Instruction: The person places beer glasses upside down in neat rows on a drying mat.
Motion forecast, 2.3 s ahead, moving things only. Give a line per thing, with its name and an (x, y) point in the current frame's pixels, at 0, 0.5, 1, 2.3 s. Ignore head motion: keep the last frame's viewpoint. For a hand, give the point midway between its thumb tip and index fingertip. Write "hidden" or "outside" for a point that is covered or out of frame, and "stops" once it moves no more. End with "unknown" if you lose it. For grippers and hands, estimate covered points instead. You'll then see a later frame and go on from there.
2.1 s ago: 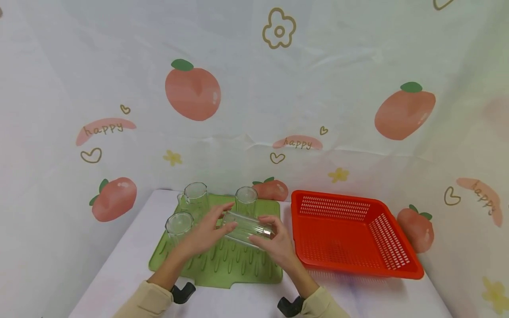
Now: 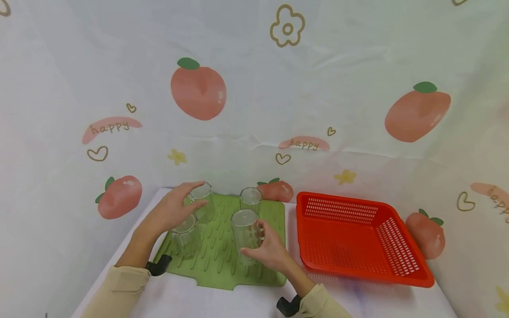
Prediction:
left hand: (201, 194) (177, 195) (169, 215) (168, 225)

